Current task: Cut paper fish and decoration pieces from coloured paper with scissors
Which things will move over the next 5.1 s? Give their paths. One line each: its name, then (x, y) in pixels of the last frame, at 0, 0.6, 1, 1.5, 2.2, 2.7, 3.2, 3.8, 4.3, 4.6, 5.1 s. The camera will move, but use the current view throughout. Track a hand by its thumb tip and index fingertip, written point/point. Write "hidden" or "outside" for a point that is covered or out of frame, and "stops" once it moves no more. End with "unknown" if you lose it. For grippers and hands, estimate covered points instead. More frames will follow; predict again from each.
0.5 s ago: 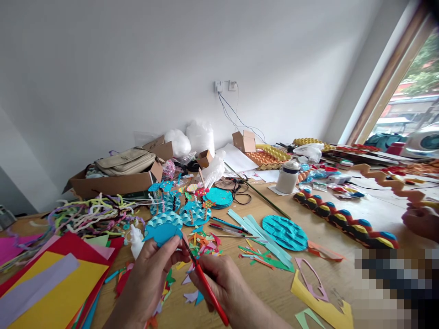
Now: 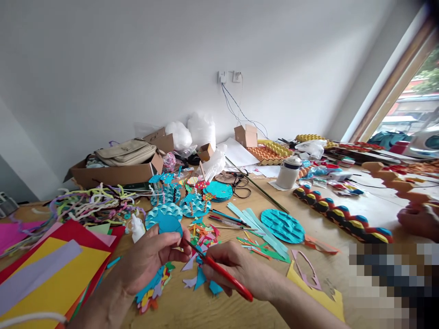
red-handled scissors: (216, 266) (209, 225) (210, 222) (225, 266) (224, 267) (225, 268) (225, 269) (224, 268) (224, 269) (224, 269) (225, 246)
blue paper fish cutout: (169, 226) (183, 237) (188, 228) (179, 220) (183, 223) (184, 227) (184, 227) (185, 227) (184, 227) (186, 227) (186, 219)
left hand: (182, 235)/(187, 237) (194, 253)/(197, 262) (194, 237)/(194, 246) (185, 229)/(186, 232) (188, 234)/(191, 236) (188, 238)/(188, 240) (188, 240)/(187, 242) (189, 239)/(186, 242) (189, 239)/(186, 242) (190, 239)/(188, 243) (191, 229)/(189, 234)
right hand: (203, 270)/(218, 282) (191, 244)/(198, 230) (192, 233)/(201, 223) (206, 263)/(222, 279) (210, 270)/(225, 282) (210, 271)/(231, 280) (212, 272)/(234, 277) (211, 270)/(232, 278) (212, 272)/(230, 284) (213, 271)/(229, 286) (210, 259)/(216, 257)

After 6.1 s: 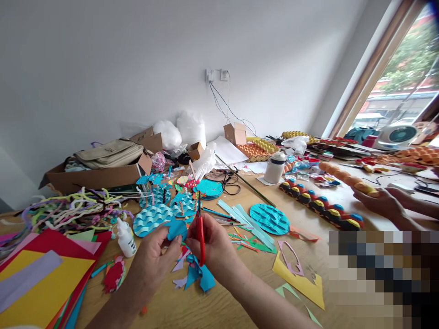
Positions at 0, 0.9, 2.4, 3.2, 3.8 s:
red-handled scissors: (200, 232) (203, 237) (207, 235) (209, 235) (205, 237)
blue paper fish cutout: (176, 229) (170, 233) (167, 231) (174, 233) (166, 230)
left hand: (185, 238)/(184, 243) (180, 240)/(180, 240) (176, 236)/(177, 236) (185, 238)/(186, 240) (176, 234)/(175, 234)
right hand: (186, 244)/(191, 234) (191, 248)/(198, 237) (190, 249)/(199, 236) (186, 246)/(201, 232) (196, 248)/(199, 239)

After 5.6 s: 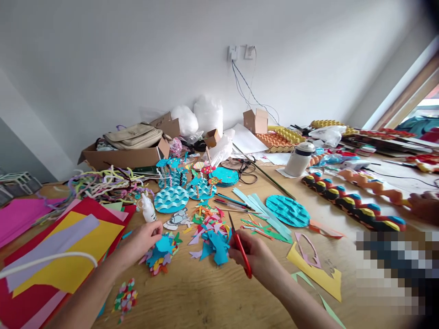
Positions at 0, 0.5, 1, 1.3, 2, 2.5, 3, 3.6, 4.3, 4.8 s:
red-handled scissors: (240, 248) (232, 295) (263, 285) (264, 279) (264, 282) (258, 285) stops
left hand: (160, 236)/(159, 239) (185, 267)/(191, 273) (195, 278)/(210, 260) (210, 287)/(222, 260) (197, 238)/(204, 228) (207, 274)/(219, 256) (215, 288)/(227, 272) (202, 250)/(211, 242) (201, 222)/(201, 220) (195, 212)/(201, 213)
right hand: (229, 253)/(231, 250) (237, 291)/(235, 294) (266, 281)/(266, 293) (267, 274)/(270, 287) (272, 277)/(272, 285) (249, 261)/(247, 263) (201, 222)/(195, 223) (205, 221)/(202, 218) (216, 224)/(215, 221) (218, 222)/(216, 218)

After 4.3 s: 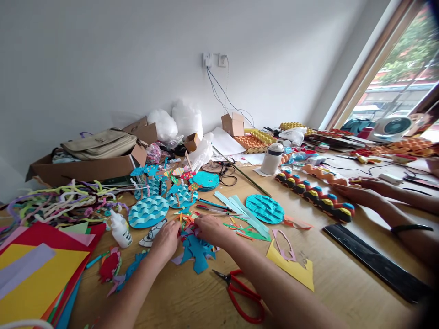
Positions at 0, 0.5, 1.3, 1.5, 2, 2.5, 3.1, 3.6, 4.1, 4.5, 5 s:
red-handled scissors: (241, 292) (241, 292) (241, 292) (241, 292) (241, 292) (241, 292) (239, 295) (234, 278) (222, 243) (219, 241) (215, 292)
red paper strip: hidden (190, 228) (201, 210) (200, 208) (175, 223) (171, 228) (170, 224) (176, 228) (188, 231) (183, 229) (172, 219)
left hand: (182, 233)/(183, 230) (175, 223)/(181, 223) (176, 227)/(184, 223) (186, 223)/(190, 221) (184, 223)/(184, 227) (182, 230)/(182, 236) (182, 235)/(180, 231) (190, 242)/(184, 237) (201, 248)/(195, 242) (200, 247)/(197, 240) (189, 234)/(185, 230)
right hand: (198, 233)/(197, 229) (200, 230)/(199, 226) (209, 218)/(208, 221) (206, 218)/(206, 223) (198, 240)/(198, 241) (211, 234)/(203, 232) (251, 299)/(247, 299) (219, 286)/(224, 292) (202, 246)/(211, 242) (199, 242)/(210, 239) (206, 289)/(220, 300)

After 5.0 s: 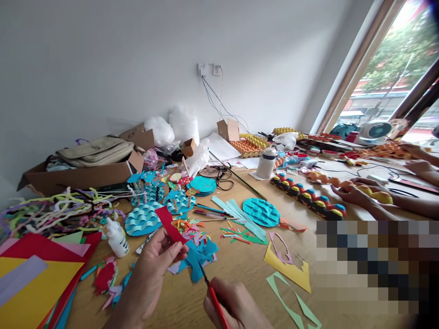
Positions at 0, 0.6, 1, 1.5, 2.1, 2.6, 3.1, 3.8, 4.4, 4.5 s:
red-handled scissors: (214, 298) (209, 291) (209, 291) (209, 290) (209, 291) (210, 290) (210, 290) (216, 259) (210, 283) (210, 288)
red paper strip: (170, 226) (179, 233) (180, 232) (178, 234) (184, 237) (185, 240) (188, 244) (193, 247) (185, 255) (184, 254)
left hand: (187, 240)/(183, 236) (193, 246)/(194, 232) (198, 247)/(194, 232) (196, 249)/(193, 233) (200, 255)/(197, 235) (190, 243)/(194, 241) (191, 247)/(197, 246) (197, 254)/(198, 260) (186, 247)/(183, 251) (186, 247)/(185, 250)
right hand: (204, 296)/(218, 307) (200, 280)/(208, 295) (198, 278)/(207, 294) (197, 276)/(205, 295) (198, 276)/(205, 293) (198, 276)/(207, 293) (197, 273)/(207, 292) (199, 263)/(206, 260) (198, 275)/(204, 291) (196, 279)/(204, 296)

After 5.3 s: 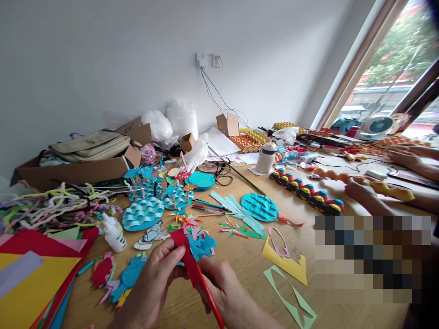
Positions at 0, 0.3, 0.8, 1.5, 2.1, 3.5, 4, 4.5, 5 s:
red-handled scissors: (208, 292) (207, 290) (206, 285) (209, 278) (214, 260) (205, 287) stops
red paper strip: (187, 255) (186, 255) (189, 258) (191, 257) (189, 248) (170, 232) (175, 234) (176, 234) (178, 237)
left hand: (189, 245)/(196, 242) (188, 247)/(195, 245) (192, 250)/(199, 245) (201, 256)/(201, 260) (187, 244)/(187, 254) (181, 237)/(182, 242) (185, 240)/(187, 241) (186, 239)/(189, 239) (186, 243)/(192, 241)
right hand: (190, 268)/(192, 289) (189, 271)/(192, 289) (192, 266)/(195, 290) (197, 259)/(199, 282) (196, 266)/(205, 262) (193, 276)/(202, 296) stops

